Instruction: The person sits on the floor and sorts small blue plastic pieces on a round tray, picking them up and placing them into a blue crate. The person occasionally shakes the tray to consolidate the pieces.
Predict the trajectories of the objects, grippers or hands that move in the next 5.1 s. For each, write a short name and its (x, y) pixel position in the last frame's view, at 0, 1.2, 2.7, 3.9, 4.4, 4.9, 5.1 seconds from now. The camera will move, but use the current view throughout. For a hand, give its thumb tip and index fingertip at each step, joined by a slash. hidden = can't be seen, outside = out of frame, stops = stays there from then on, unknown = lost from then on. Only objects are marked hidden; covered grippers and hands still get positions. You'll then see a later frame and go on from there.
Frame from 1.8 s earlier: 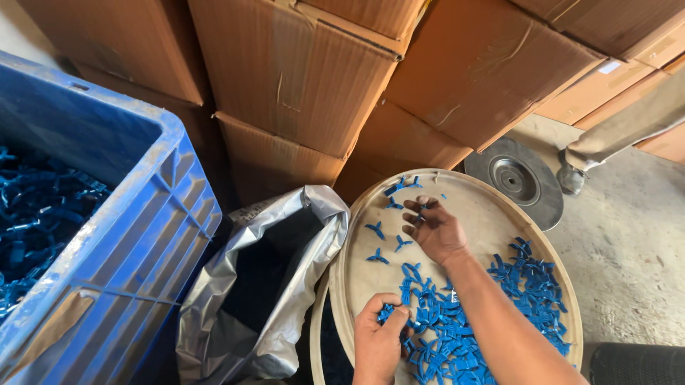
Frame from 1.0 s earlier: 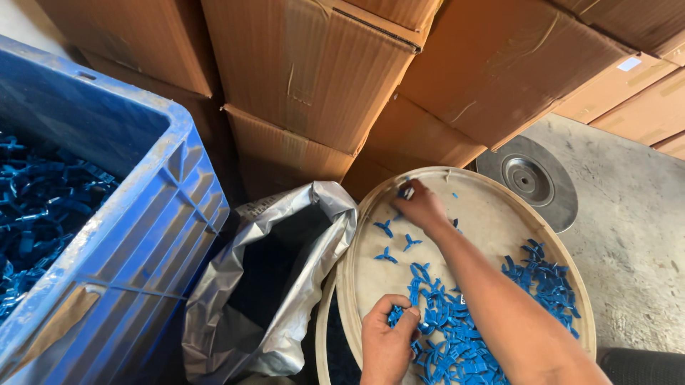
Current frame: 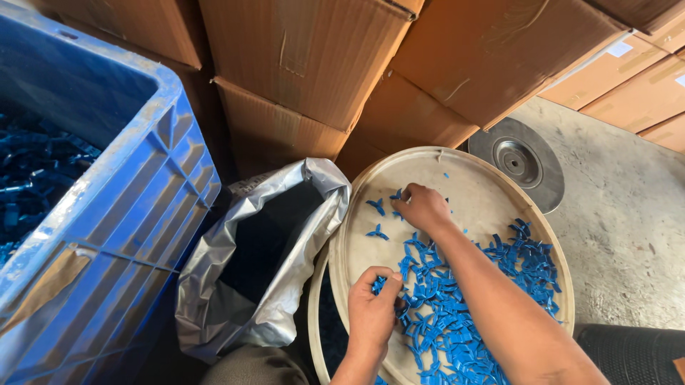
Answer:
round beige tray: (452, 273) (452, 273) (480, 298) (486, 280) stops
handful of blue plastic pieces: (379, 284) (391, 345) hidden hidden hidden hidden hidden
left hand: (400, 277)/(399, 282) (389, 322)/(392, 320) (260, 208)/(248, 213) (420, 274)/(437, 252) (397, 249)/(413, 234) (418, 251)/(434, 239) (406, 245)/(411, 233)
right hand: (393, 200)/(405, 195) (503, 328)/(511, 313) outside (536, 320)/(533, 307) (536, 331)/(532, 313) (509, 334)/(504, 316) (509, 329)/(506, 313)

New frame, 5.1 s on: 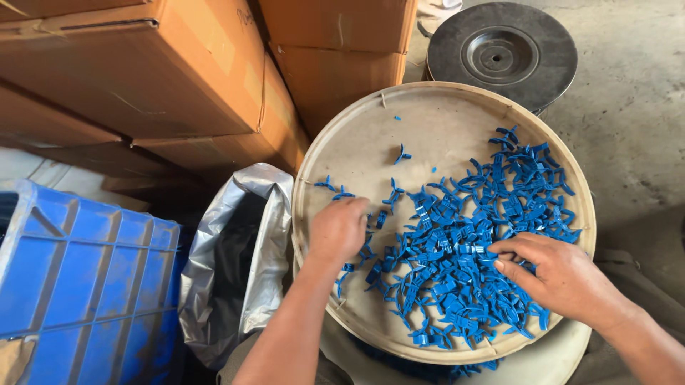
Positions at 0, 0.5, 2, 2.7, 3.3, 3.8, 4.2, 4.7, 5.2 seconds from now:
round beige tray: (443, 222) (443, 222) (443, 222) (439, 219) (435, 197) (426, 194) (431, 175) (452, 164) (467, 185)
pile of blue plastic pieces: (471, 246) (471, 246) (471, 246) (475, 245) (473, 240) (462, 245) (466, 245) (478, 246) (496, 250)
left hand: (364, 214)/(365, 201) (379, 218)/(378, 206) (254, 256)/(250, 241) (318, 203)/(285, 201) (304, 193)/(293, 195) (292, 183)/(299, 190) (281, 181)/(295, 184) (275, 185)/(293, 174) (272, 173)/(292, 156)
right hand: (493, 267)/(491, 249) (494, 275)/(489, 256) (479, 307)/(471, 288) (571, 174)/(565, 181) (601, 169)/(591, 182) (598, 170)/(582, 192) (616, 170)/(594, 193) (677, 185)/(621, 172) outside/(678, 162)

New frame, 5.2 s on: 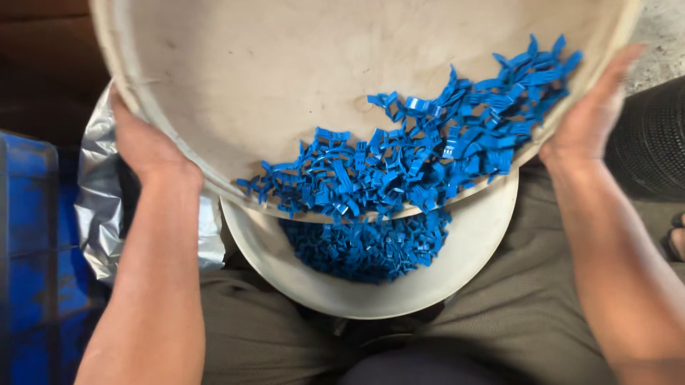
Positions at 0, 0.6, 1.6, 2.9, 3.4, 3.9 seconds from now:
round beige tray: (362, 70) (360, 106) (350, 117) (368, 137) (365, 161) (210, 254)
pile of blue plastic pieces: (412, 155) (374, 200) (360, 256) hidden hidden hidden
left hand: (109, 86)/(142, 63) (83, 103)/(114, 69) (75, 111)/(111, 73) (187, 127)/(168, 127) (212, 166)/(179, 170) (135, 258)/(107, 242)
right hand: (633, 57)/(594, 27) (625, 72)/(602, 33) (617, 72)/(598, 37) (506, 79)/(511, 94) (480, 95)/(494, 110) unknown

